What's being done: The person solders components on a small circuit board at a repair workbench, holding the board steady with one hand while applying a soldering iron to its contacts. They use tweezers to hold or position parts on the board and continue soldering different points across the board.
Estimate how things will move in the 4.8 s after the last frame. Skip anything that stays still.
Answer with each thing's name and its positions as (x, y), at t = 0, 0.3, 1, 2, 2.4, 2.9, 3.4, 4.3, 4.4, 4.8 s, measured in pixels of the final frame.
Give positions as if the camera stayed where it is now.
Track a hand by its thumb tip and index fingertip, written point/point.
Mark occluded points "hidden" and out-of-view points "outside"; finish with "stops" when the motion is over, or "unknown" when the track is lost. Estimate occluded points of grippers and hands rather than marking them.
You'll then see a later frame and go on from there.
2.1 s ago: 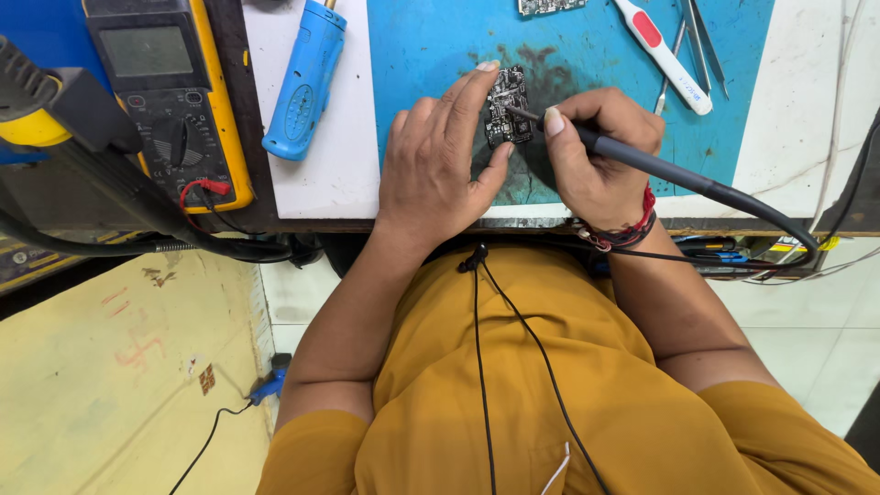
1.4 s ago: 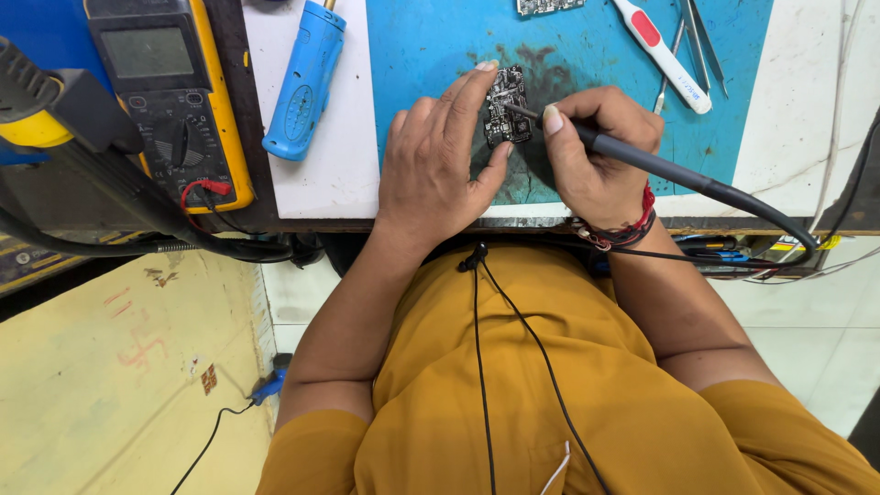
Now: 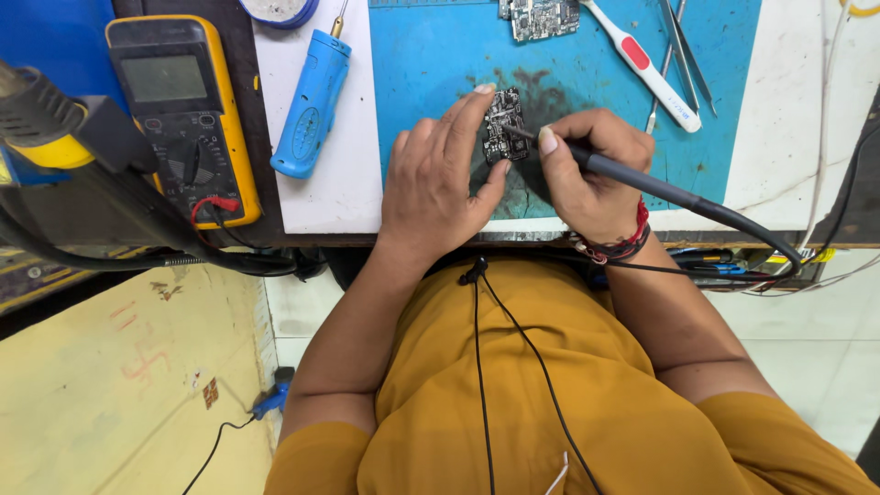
small black circuit board: (503, 127) (503, 125) (503, 111) (503, 107) (505, 117) stops
dark gray corded soldering iron: (634, 177) (634, 175) (612, 144) (627, 142) (634, 157) (640, 163) (637, 163) (649, 158) (641, 168) (638, 175)
left hand: (502, 166)/(484, 90) (502, 164)/(484, 87) (499, 150)/(483, 71) (499, 144)/(481, 66) (503, 156)/(485, 75) (506, 159)/(487, 77) (506, 158)/(487, 77) (496, 154)/(491, 77) (505, 163)/(488, 85) (496, 154)/(487, 84)
right hand: (548, 131)/(556, 136) (545, 129)/(553, 134) (542, 110)/(545, 113) (542, 103)/(548, 109) (547, 116)/(554, 122) (551, 121)/(555, 124) (550, 121)/(554, 124) (583, 112)/(584, 105) (571, 120)/(573, 121) (557, 132)/(563, 132)

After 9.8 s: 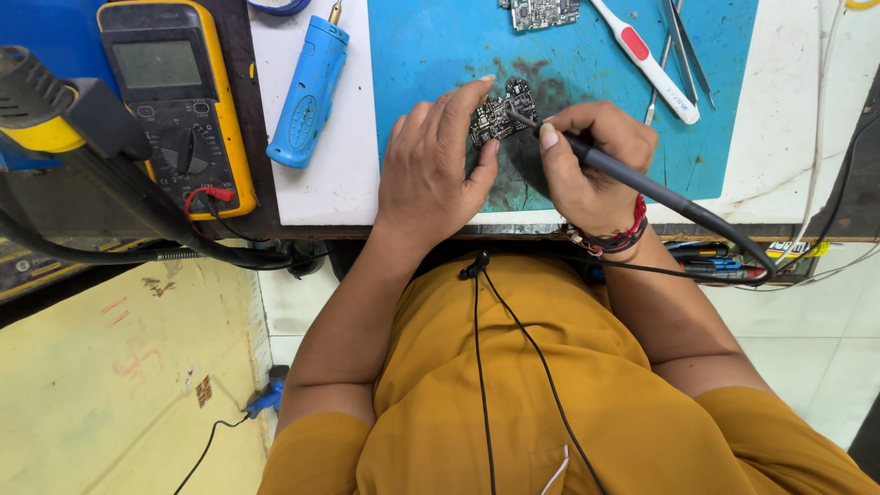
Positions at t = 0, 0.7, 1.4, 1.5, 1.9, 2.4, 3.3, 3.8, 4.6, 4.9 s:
right hand: (550, 128)/(556, 128) (550, 124)/(558, 124) (553, 110)/(578, 97) (544, 129)/(566, 107) (547, 126)/(557, 123) (545, 127)/(555, 125) (546, 124)/(554, 122) (549, 128)/(554, 129) stops

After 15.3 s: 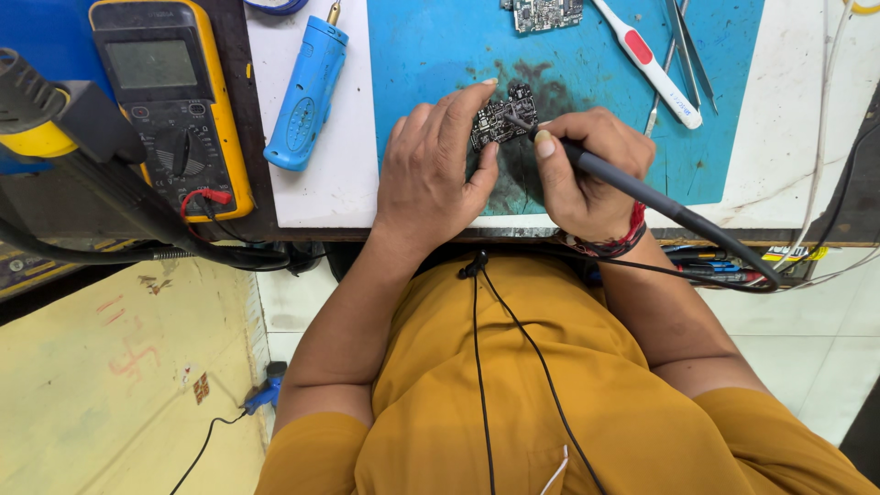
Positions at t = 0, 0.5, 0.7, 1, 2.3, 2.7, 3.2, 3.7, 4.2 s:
dark gray corded soldering iron: (620, 179) (620, 180) (620, 180) (613, 181) (620, 183) (614, 185) (614, 185) (639, 187) (680, 87)
left hand: (491, 148)/(485, 81) (491, 149)/(485, 81) (491, 149)/(485, 83) (491, 148)/(485, 81) (491, 147)/(485, 82) (491, 148)/(485, 82) (492, 148)/(486, 81) (490, 146)/(484, 81) (510, 147)/(477, 77)
right hand: (544, 129)/(551, 132) (544, 130)/(550, 134) (543, 132)/(550, 134) (540, 133)/(547, 135) (545, 132)/(550, 132) (540, 135)/(544, 135) (542, 132)/(546, 135) (579, 122)/(583, 109) (688, 49)/(695, 25)

